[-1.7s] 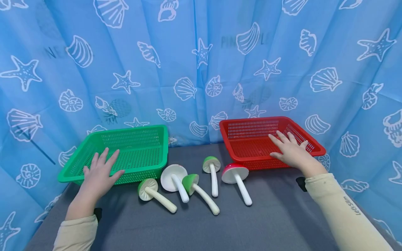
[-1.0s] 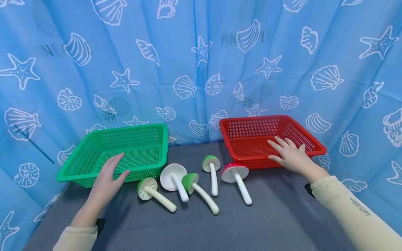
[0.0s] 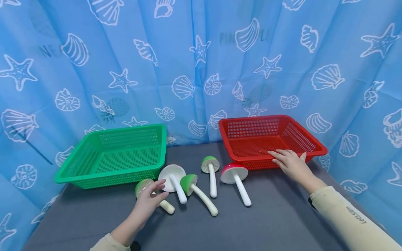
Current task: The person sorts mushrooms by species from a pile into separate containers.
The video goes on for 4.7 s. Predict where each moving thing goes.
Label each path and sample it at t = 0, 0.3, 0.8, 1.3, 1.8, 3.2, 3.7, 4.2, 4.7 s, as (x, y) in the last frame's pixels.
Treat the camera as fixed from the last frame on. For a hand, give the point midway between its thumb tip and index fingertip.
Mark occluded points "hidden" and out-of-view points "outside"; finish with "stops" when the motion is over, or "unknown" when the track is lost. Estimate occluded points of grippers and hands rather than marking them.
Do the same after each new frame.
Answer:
red-capped toy mushroom with cupped white underside: (175, 182) (175, 182) (175, 182) (175, 178) (184, 169) (234, 145) (239, 140) (242, 136) (243, 136)
left hand: (170, 186) (176, 184) (180, 183) (180, 181) (189, 174) (239, 146) (245, 141) (249, 139) (249, 139)

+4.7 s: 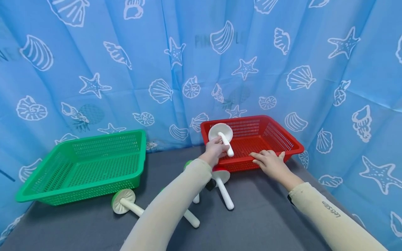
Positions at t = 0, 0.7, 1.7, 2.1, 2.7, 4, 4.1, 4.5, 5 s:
red-capped toy mushroom with cupped white underside: (224, 138) (218, 147) (214, 144) stops
red-capped toy mushroom with flat underside: (220, 184) (220, 184) (220, 184) (220, 184) (220, 183) (212, 165) (215, 162) (224, 154) (225, 140)
left hand: (230, 141) (217, 150) (218, 188) (221, 188) (225, 186) (218, 169) (221, 165) (229, 155) (231, 142)

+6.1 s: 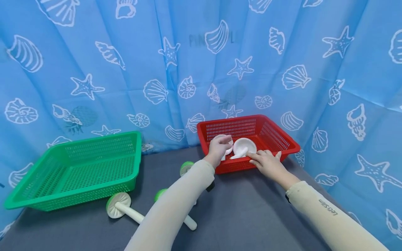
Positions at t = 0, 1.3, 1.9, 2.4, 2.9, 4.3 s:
red-capped toy mushroom with flat underside: (243, 149) (249, 144) stops
left hand: (235, 139) (168, 152) (129, 159) (112, 175) (104, 185) (102, 185)
right hand: (253, 159) (254, 153) (242, 145) (230, 146) (220, 155) (202, 174)

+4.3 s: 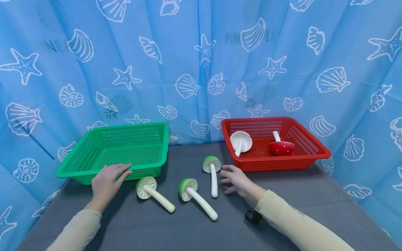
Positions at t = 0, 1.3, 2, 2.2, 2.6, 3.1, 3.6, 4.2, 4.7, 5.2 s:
small green-capped toy mushroom: (214, 173) (211, 168) (202, 154) (198, 153) (184, 146) (167, 139) (153, 136) (142, 149) (125, 161) (125, 161)
right hand: (226, 170) (216, 169) (208, 155) (204, 152) (190, 146) (174, 139) (161, 136) (154, 141) (176, 145) (198, 150)

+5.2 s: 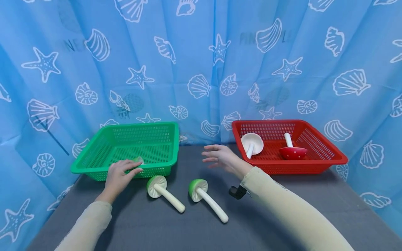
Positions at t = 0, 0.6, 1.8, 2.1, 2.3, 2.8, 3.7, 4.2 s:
green-capped toy mushroom with long white stem: (205, 197) (205, 197) (205, 197) (205, 197) (205, 197) (205, 197) (198, 172) (191, 162)
right hand: (209, 151) (217, 161) (214, 191) (211, 195) (210, 197) (209, 197) (201, 170) (194, 160)

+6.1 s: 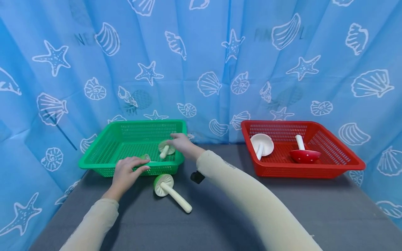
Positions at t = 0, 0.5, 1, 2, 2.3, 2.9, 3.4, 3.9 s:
green-capped toy mushroom with long white stem: (166, 149) (151, 155) stops
green-capped toy mushroom with cream stem: (171, 192) (171, 192) (171, 192) (171, 192) (168, 194) (173, 192) (174, 189) (176, 170)
right hand: (172, 137) (187, 139) (194, 152) (178, 189) (175, 194) (178, 194) (179, 192) (181, 172)

